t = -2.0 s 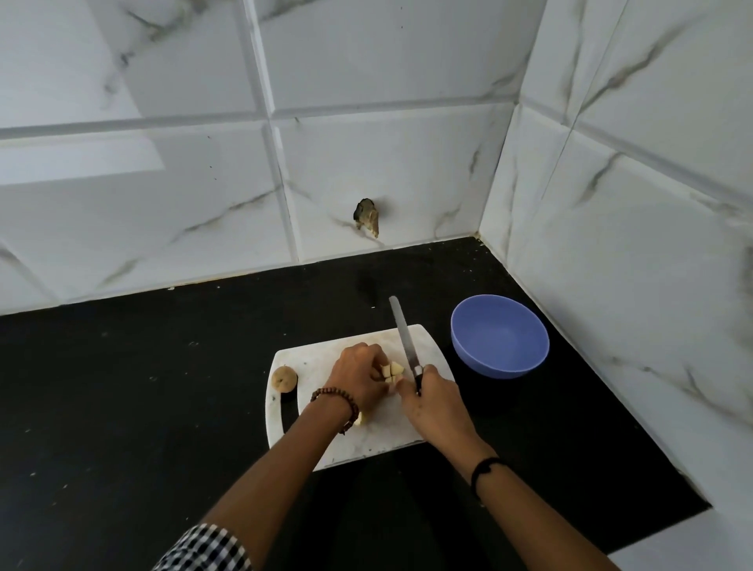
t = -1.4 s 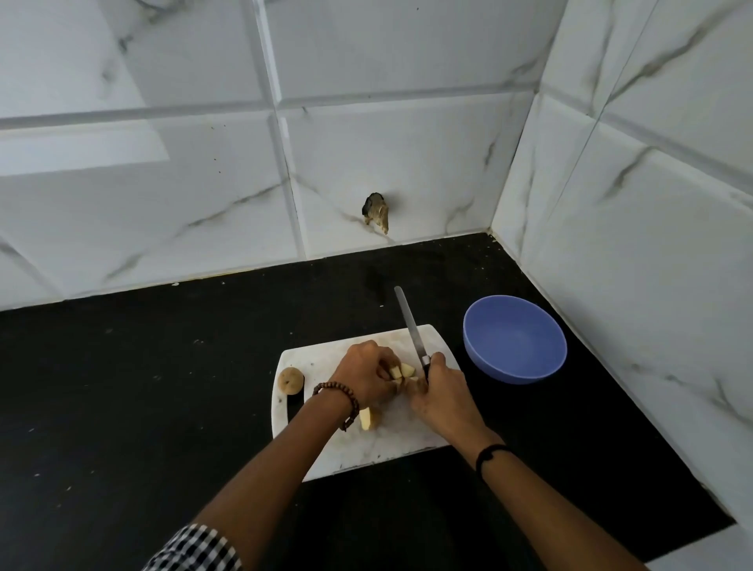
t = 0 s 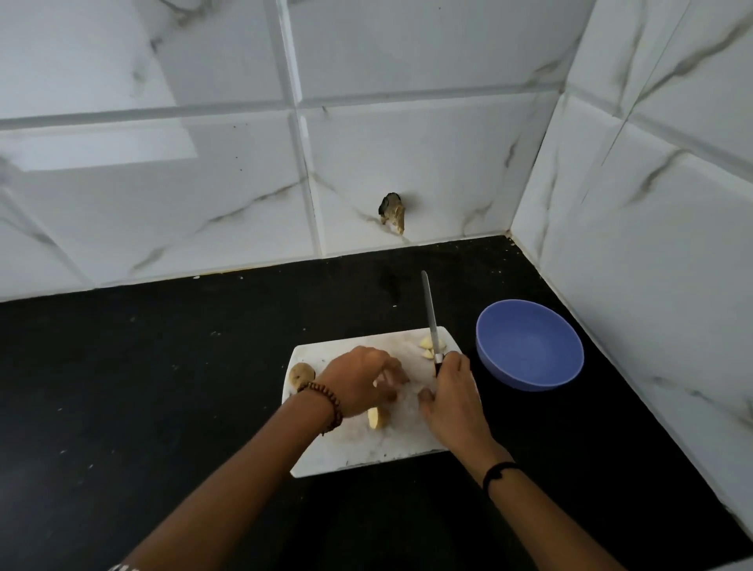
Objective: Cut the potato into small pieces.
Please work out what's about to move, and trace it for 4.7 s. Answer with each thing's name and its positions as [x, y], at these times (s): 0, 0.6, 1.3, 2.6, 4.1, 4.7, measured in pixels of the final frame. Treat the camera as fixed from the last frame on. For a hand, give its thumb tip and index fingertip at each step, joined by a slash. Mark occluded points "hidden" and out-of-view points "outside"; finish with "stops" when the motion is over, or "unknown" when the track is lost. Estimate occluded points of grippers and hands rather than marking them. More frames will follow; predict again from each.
kitchen knife with black handle: [433, 330] [423, 359] [421, 366] [419, 360] [444, 398] [437, 401]
cut potato chunk: [378, 417] [384, 408] [404, 394] [402, 395] [406, 378] [406, 382]
left hand: [397, 391]/[405, 378] [395, 415]/[401, 389] [414, 393]/[411, 371] [407, 399]/[415, 372] [410, 387]/[409, 326] [421, 394]/[409, 334]
right hand: [424, 383]/[436, 355] [411, 411]/[424, 389] [410, 401]/[418, 398] [409, 389]/[420, 385] [453, 416]/[457, 428] [448, 411]/[445, 434]

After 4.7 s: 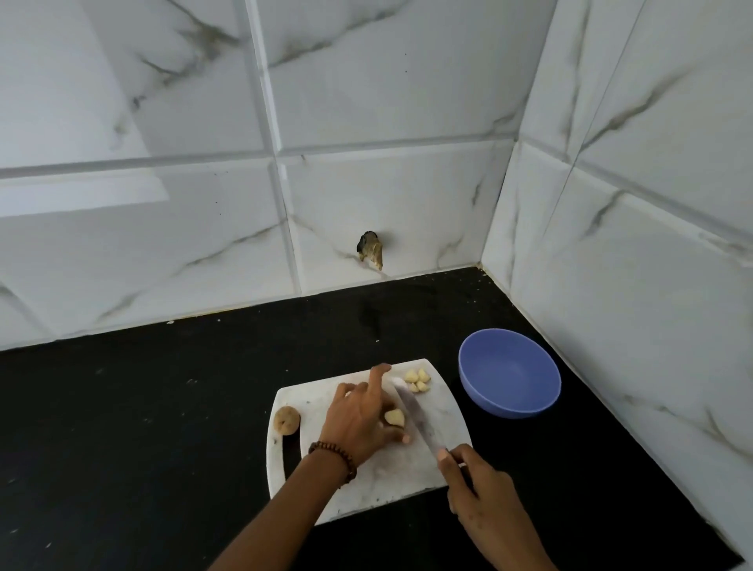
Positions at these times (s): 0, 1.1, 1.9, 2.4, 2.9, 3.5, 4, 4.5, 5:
kitchen knife with black handle: [428, 434] [414, 427] [400, 418] [405, 440] [418, 456] [439, 468] [435, 441] [408, 429] [405, 427]
left hand: [411, 428]/[395, 367] [397, 409]/[398, 400] [394, 406]/[394, 408] [392, 406]/[388, 404] [389, 404]/[390, 401] [391, 417]/[411, 400] [393, 426]/[405, 408] [390, 414]/[388, 405] [385, 413]/[388, 403]
right hand: [439, 444]/[438, 468] [412, 428]/[413, 435] [392, 446]/[410, 421] [403, 484]/[419, 446] [424, 490]/[430, 480] [454, 487]/[461, 494] [440, 454]/[444, 474] [411, 443]/[413, 460] [407, 444]/[411, 449]

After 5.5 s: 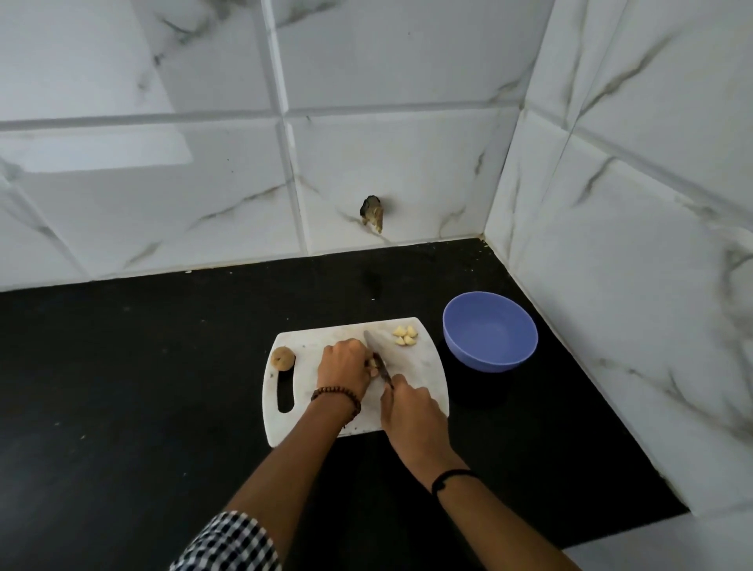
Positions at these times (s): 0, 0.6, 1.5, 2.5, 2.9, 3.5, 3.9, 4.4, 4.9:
kitchen knife with black handle: [381, 366] [389, 390] [410, 386] [417, 321] [426, 313] [373, 333] [362, 326] [387, 353] [392, 378]
bunch of diced potato pieces: [373, 366] [379, 366] [380, 366] [389, 356] [401, 344] stops
small potato wedge: hidden hidden hidden hidden hidden [361, 371] [357, 369] [362, 396] [379, 384]
left hand: [368, 361]/[369, 361] [369, 363]/[367, 360] [371, 368]/[376, 356] [380, 353]/[387, 345] [391, 350]/[398, 330] [338, 362]/[344, 347] [337, 377]/[341, 361] [362, 399]/[374, 376] [374, 391]/[377, 374]
right hand: [381, 386]/[386, 385] [390, 401]/[395, 404] [416, 400]/[418, 409] [395, 354]/[413, 336] [406, 343]/[420, 335] [357, 367]/[375, 347] [348, 366]/[364, 343] [362, 391]/[381, 373] [395, 404]/[394, 412]

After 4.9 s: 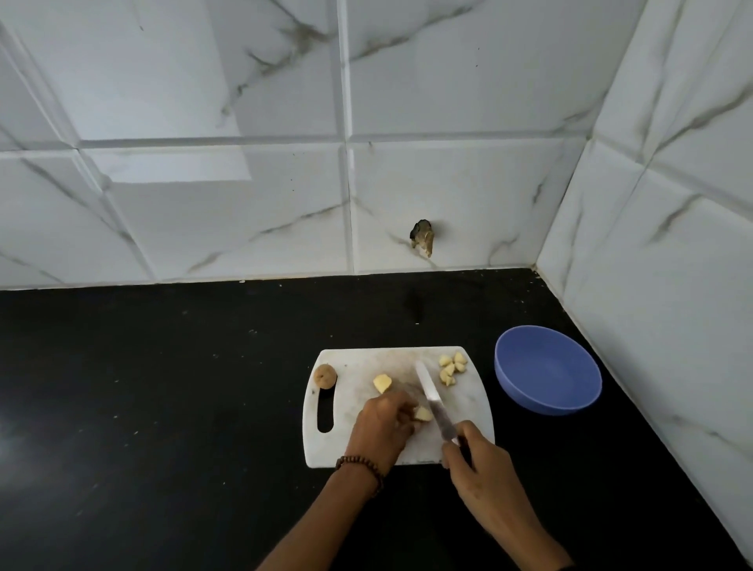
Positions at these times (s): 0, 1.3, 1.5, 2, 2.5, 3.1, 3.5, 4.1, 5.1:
kitchen knife with black handle: [439, 410] [433, 421] [430, 420] [431, 428] [459, 451] [470, 447] [474, 444] [439, 426] [427, 412]
left hand: [417, 420]/[421, 403] [415, 414]/[419, 419] [418, 416]/[422, 420] [420, 413]/[422, 417] [423, 413]/[422, 390] [422, 414]/[426, 396] [418, 416]/[426, 399] [417, 417]/[415, 402] [413, 412]/[414, 410]
right hand: [440, 438]/[438, 447] [441, 440]/[438, 450] [435, 436]/[433, 442] [442, 458]/[443, 422] [477, 474]/[472, 461] [487, 468]/[488, 459] [489, 459]/[491, 463] [448, 440]/[446, 452] [437, 426]/[433, 429]

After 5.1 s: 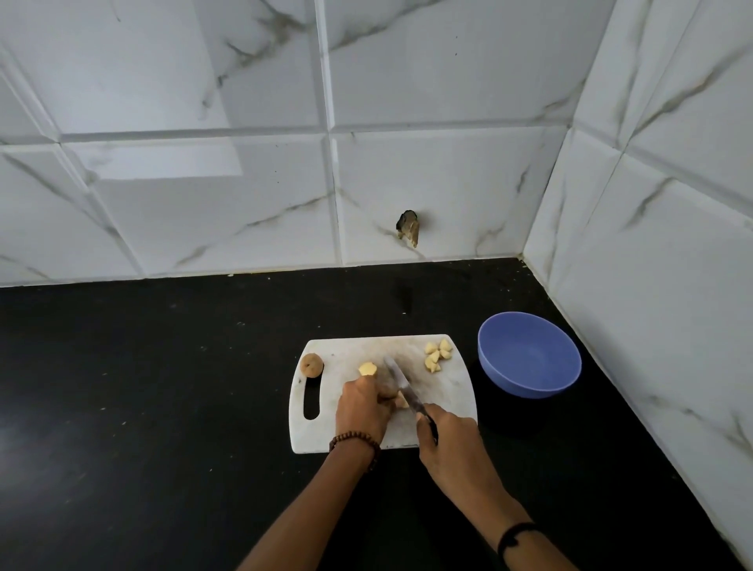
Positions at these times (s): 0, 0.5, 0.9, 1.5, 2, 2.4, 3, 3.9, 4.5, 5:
kitchen knife with black handle: [409, 396] [408, 396] [406, 395] [407, 395] [406, 396] [403, 397] [403, 400] [441, 423] [436, 416] [442, 402]
small potato wedge: [400, 401] [398, 402] [397, 400] [397, 399] [399, 403] [398, 402] [398, 395] [401, 394] [406, 392] [403, 384]
left hand: [397, 398]/[398, 395] [396, 395]/[397, 391] [394, 397]/[398, 401] [395, 397]/[398, 400] [403, 404]/[394, 399] [395, 396]/[391, 390] [391, 391]/[386, 391] [396, 388]/[396, 379] [401, 388]/[393, 375] [409, 378]/[411, 367]
right hand: [418, 409]/[415, 413] [415, 409]/[413, 417] [413, 409]/[411, 410] [415, 412]/[412, 413] [413, 412]/[412, 403] [412, 415]/[411, 401] [410, 420]/[412, 411] [455, 435]/[458, 437] [445, 434]/[446, 437] [446, 415]/[445, 420]

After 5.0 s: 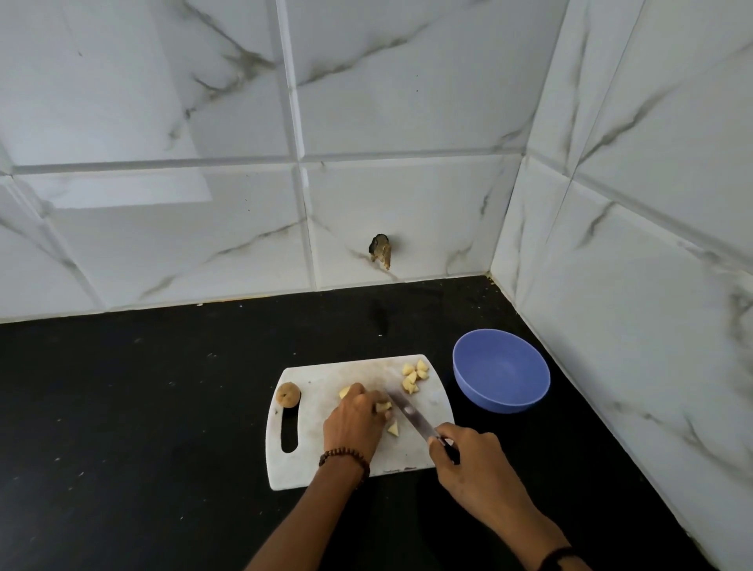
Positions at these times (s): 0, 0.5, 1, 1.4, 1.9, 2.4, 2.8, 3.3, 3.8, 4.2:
kitchen knife with black handle: [421, 424] [390, 421] [389, 419] [386, 419] [385, 419] [384, 422] [396, 439] [402, 445] [421, 432] [425, 436]
left hand: [388, 401]/[390, 389] [372, 413]/[372, 403] [374, 411]/[373, 404] [373, 411]/[375, 406] [371, 409]/[374, 404] [372, 409]/[376, 402] [372, 408]/[374, 401] [369, 401]/[373, 399] [377, 421]/[377, 396] [403, 420]/[405, 408]
right hand: [426, 436]/[425, 441] [392, 433]/[395, 448] [391, 430]/[392, 434] [386, 434]/[389, 432] [389, 436]/[392, 432] [391, 454]/[395, 428] [403, 464]/[405, 451] [411, 471]/[412, 460] [421, 453]/[423, 458] [424, 453]/[426, 460]

